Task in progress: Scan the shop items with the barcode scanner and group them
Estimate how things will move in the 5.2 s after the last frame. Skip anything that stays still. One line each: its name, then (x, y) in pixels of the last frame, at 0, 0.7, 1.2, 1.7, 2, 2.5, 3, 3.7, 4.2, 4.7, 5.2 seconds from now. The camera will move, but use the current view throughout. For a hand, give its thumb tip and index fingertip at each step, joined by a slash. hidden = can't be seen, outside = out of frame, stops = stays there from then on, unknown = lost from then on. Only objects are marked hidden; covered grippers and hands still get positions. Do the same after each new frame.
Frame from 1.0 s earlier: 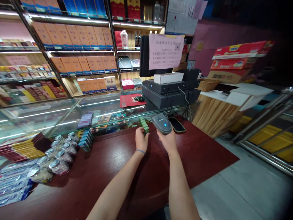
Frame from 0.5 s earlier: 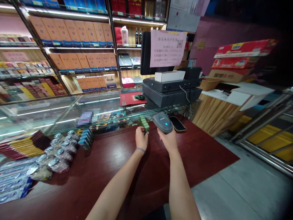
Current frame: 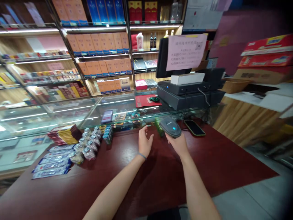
gray barcode scanner: (170, 127) (136, 150) (139, 149) (134, 158) (135, 159) (146, 141) (168, 127) (173, 126) (173, 126) (163, 128) (146, 128)
blue gum pack: (107, 139) (107, 139) (107, 141) (112, 144) (113, 144) (117, 141) (142, 127) (149, 121) (149, 122) hidden hidden
left hand: (151, 135)/(148, 127) (109, 141)/(103, 132) (109, 142)/(108, 137) (110, 142)/(112, 135) (110, 141)/(112, 135) (113, 140)/(114, 134) (143, 128)/(139, 124) (149, 123)/(148, 121) (149, 124)/(148, 122) (130, 129)/(126, 125) (110, 137)/(103, 130)
right hand: (164, 133)/(165, 132) (140, 154)/(137, 148) (142, 153)/(138, 147) (141, 161)/(134, 153) (141, 162)/(136, 155) (148, 146)/(147, 140) (165, 133)/(169, 129) (170, 132)/(174, 129) (169, 132)/(173, 128) (160, 134)/(163, 128) (147, 133)/(148, 128)

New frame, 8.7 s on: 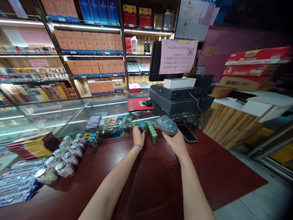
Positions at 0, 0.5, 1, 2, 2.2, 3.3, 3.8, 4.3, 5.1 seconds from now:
gray barcode scanner: hidden (156, 129) (127, 150) (122, 162) (120, 165) (154, 130) (163, 127) stops
blue gum pack: (93, 141) (93, 141) (93, 141) (99, 146) (99, 146) (125, 137) (144, 131) stops
left hand: (144, 131)/(141, 128) (120, 135)/(114, 129) (94, 145)/(87, 137) (97, 145)/(98, 136) (97, 144)/(98, 136) (125, 137)/(122, 131) (144, 133)/(142, 131) (143, 132)/(142, 129) (143, 134)/(140, 128)

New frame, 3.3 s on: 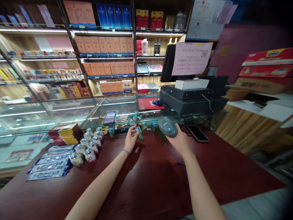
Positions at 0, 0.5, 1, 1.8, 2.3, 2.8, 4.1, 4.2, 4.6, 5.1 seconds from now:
gray barcode scanner: (168, 127) (176, 125) (177, 125) (177, 125) (153, 135) (141, 146) hidden hidden (162, 130) (175, 126)
blue gum pack: (139, 133) (155, 128) stops
blue gum pack: (111, 132) (111, 132) (111, 132) (111, 132) (111, 132) (111, 132) (116, 138) (116, 138) (132, 131) (155, 130)
left hand: (139, 132)/(136, 127) (155, 130)/(154, 128) (155, 130)/(153, 127) (154, 131)/(152, 125) (117, 135)/(111, 127) (116, 137)/(112, 128) (114, 135)/(115, 130) (115, 135)/(116, 130) (133, 132)/(129, 128) (156, 132)/(153, 130)
right hand: (166, 133)/(170, 128) (174, 132)/(177, 127) (175, 132)/(178, 127) (174, 132)/(176, 127) (152, 141)/(151, 136) (143, 150)/(139, 144) unknown

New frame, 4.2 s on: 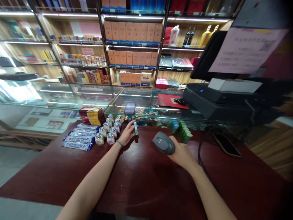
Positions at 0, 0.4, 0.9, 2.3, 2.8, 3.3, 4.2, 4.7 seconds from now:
gray barcode scanner: hidden (188, 132) (206, 131) (200, 126) (174, 139) (166, 142) (154, 153) (163, 141)
blue gum pack: (136, 129) (153, 126) (175, 129) stops
blue gum pack: (138, 120) (138, 120) (138, 120) (138, 120) (138, 120) (131, 120) (132, 132) (137, 133)
left hand: (135, 125)/(135, 121) (154, 127)/(150, 122) (176, 132)/(174, 129) (147, 122)/(143, 117) (133, 122)/(130, 117) (133, 121)/(131, 119) (133, 129)/(132, 124) (136, 131)/(134, 126)

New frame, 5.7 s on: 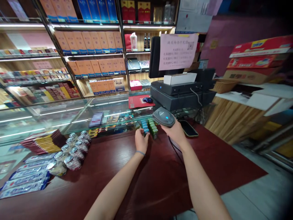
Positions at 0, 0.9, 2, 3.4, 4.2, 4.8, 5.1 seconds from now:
gray barcode scanner: (164, 117) (150, 125) (120, 161) (120, 164) (155, 122) (159, 121) (158, 121)
small clear candy jar: (73, 163) (73, 163) (74, 163) (87, 165) (131, 129) (137, 126) (137, 126)
left hand: (149, 133)/(144, 130) (124, 138)/(118, 132) (76, 168)/(72, 157) (82, 167)/(83, 154) (133, 130)/(127, 125) (138, 128)/(135, 124) (137, 129)/(135, 125)
right hand: (161, 124)/(163, 119) (146, 132)/(148, 123) (121, 168)/(120, 159) (126, 169)/(119, 160) (151, 129)/(154, 122) stops

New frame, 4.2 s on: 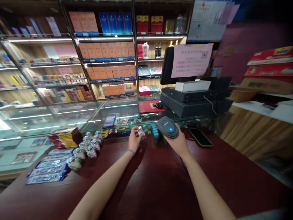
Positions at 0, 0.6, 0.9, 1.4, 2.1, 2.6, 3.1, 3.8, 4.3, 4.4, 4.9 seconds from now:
gray barcode scanner: (168, 127) (172, 127) (171, 127) (160, 134) (135, 157) (135, 158) (129, 173) (133, 165) (148, 141) (154, 136) (169, 127)
small clear candy jar: (92, 152) (92, 152) (92, 152) (92, 152) (92, 152) (93, 151) (104, 156) (99, 157) (115, 153) (125, 149) (147, 135)
left hand: (143, 134)/(138, 128) (148, 133)/(145, 128) (147, 133)/(145, 129) (138, 137)/(134, 130) (93, 155)/(86, 146) (95, 154)/(91, 145) (100, 157)/(103, 145) (97, 156)/(101, 146) (116, 155)/(114, 143) (126, 152)/(122, 140) (147, 140)/(147, 131)
right hand: (164, 134)/(167, 128) (167, 133)/(170, 127) (165, 133)/(169, 128) (156, 140)/(159, 133) (136, 164)/(136, 154) (136, 165)/(135, 155) (137, 175)/(129, 165) (140, 170)/(133, 161) (149, 149)/(150, 141) (154, 143)/(155, 136) (166, 135)/(168, 127)

